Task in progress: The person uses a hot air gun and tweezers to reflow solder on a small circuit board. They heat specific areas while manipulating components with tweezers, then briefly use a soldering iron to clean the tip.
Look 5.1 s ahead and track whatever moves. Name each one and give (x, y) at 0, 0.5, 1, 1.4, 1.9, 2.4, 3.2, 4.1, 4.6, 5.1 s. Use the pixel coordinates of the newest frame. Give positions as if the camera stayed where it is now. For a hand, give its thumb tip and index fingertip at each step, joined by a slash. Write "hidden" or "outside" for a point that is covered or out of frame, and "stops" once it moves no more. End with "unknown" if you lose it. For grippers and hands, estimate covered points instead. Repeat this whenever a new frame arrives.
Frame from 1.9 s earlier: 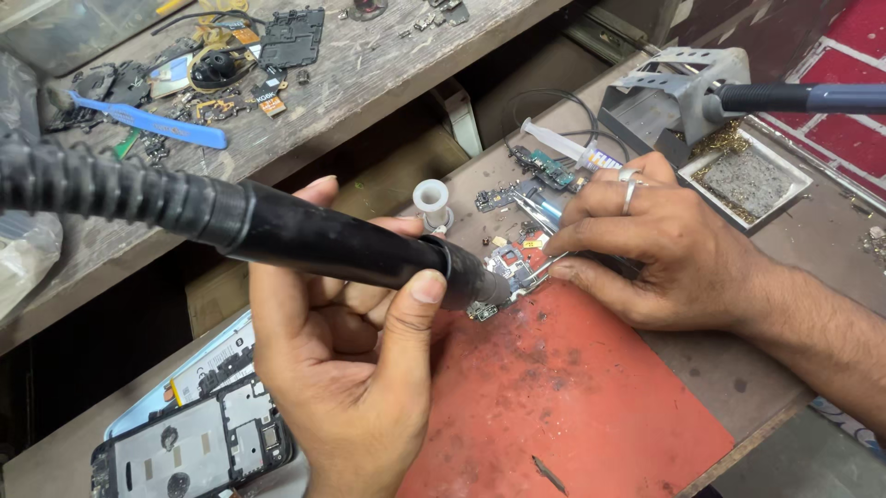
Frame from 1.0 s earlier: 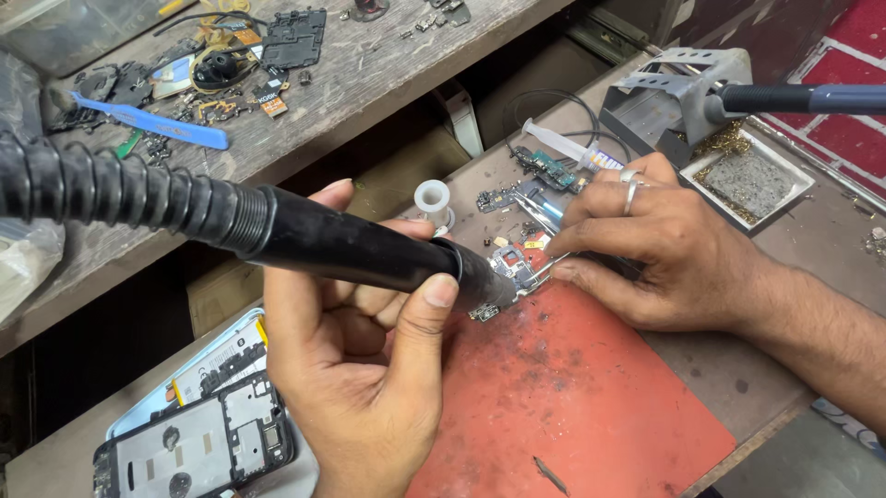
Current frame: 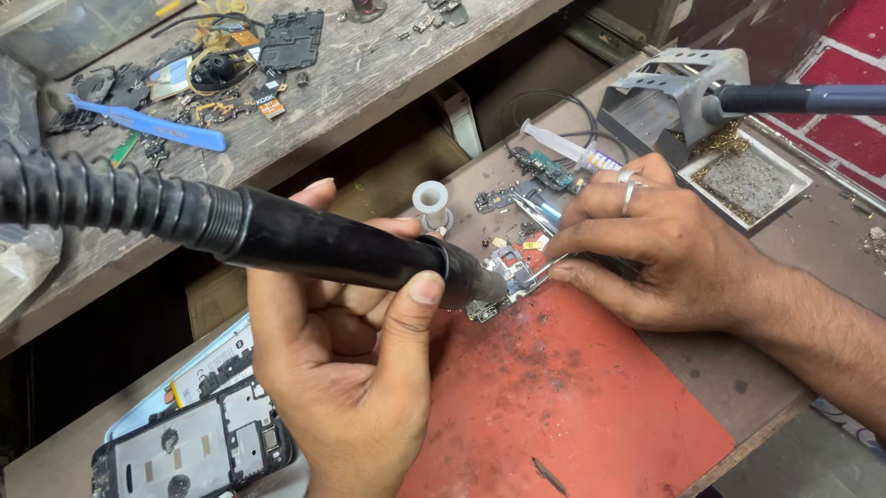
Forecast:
black hot air gun: (343, 250) (365, 256) (347, 254) (345, 252) (358, 256) (362, 261) (348, 254) (372, 261) stops
left hand: (428, 274)/(320, 192) (440, 280)/(333, 195) (428, 280)/(320, 198) (428, 275)/(319, 192) (440, 279)/(332, 195) (440, 283)/(339, 200) (430, 274)/(325, 200) (448, 285)/(350, 212) stops

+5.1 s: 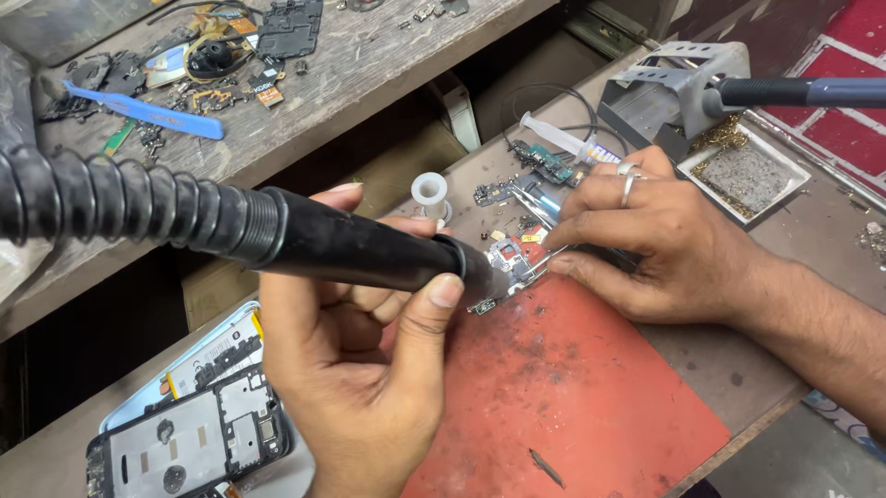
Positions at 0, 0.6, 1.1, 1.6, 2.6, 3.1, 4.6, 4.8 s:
black hot air gun: (365, 252) (362, 251) (362, 252) (374, 253) (354, 250) (353, 249) (351, 245) (348, 243)
left hand: (442, 276)/(347, 195) (440, 283)/(344, 205) (444, 278)/(348, 202) (449, 278)/(351, 193) (442, 274)/(343, 200) (436, 274)/(336, 193) (435, 267)/(332, 185) (434, 266)/(333, 186)

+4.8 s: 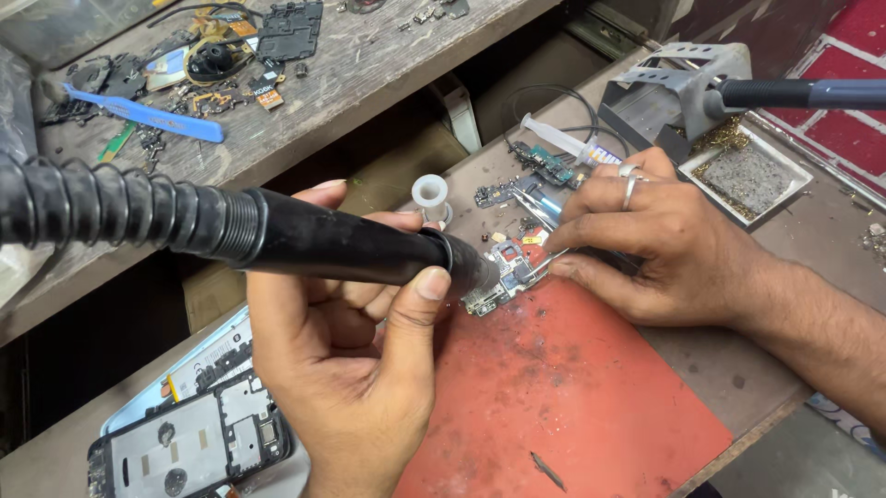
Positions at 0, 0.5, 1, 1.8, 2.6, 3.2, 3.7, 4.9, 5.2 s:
black hot air gun: (347, 248) (350, 248) (353, 247) (352, 250) (372, 254) stops
left hand: (434, 270)/(332, 191) (438, 271)/(336, 195) (438, 270)/(337, 198) (436, 275)/(332, 190) (452, 284)/(350, 195) stops

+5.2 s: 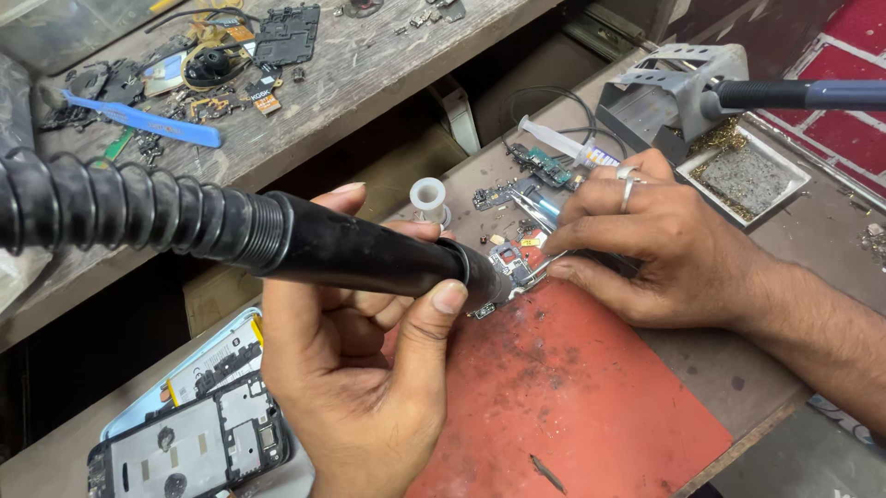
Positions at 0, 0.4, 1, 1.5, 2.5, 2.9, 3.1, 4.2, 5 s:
black hot air gun: (370, 256) (367, 256) (363, 255) (370, 256) (366, 255) (362, 249) (375, 248) (384, 243) (365, 238)
left hand: (448, 285)/(348, 196) (445, 281)/(346, 195) (444, 280)/(341, 193) (446, 283)/(348, 195) (443, 279)/(340, 195) (445, 271)/(343, 197) (454, 270)/(353, 196) (458, 269)/(361, 183) (445, 267)/(344, 185)

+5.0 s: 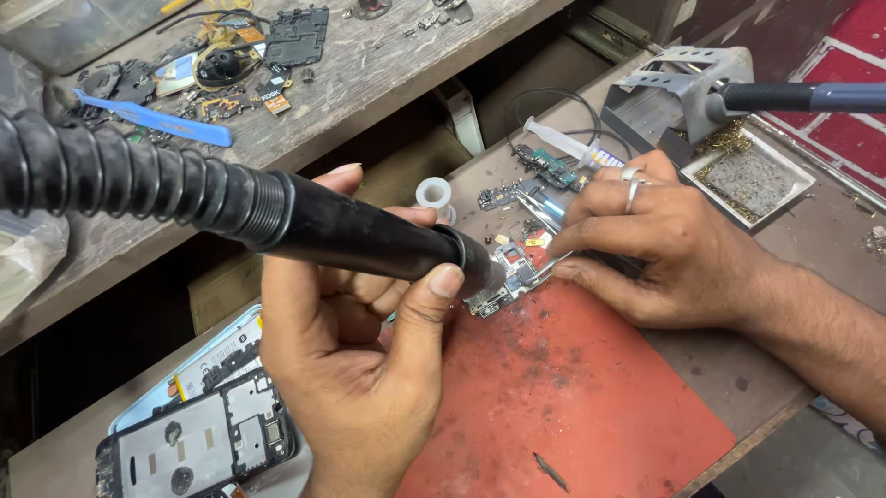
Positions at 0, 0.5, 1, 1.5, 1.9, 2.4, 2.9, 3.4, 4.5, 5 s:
black hot air gun: (370, 238) (374, 241) (374, 242) (379, 242) (384, 244) (385, 244) (392, 246) (386, 245) stops
left hand: (448, 267)/(349, 186) (448, 272)/(348, 180) (449, 272)/(346, 176) (451, 273)/(351, 178) (455, 277)/(356, 182) stops

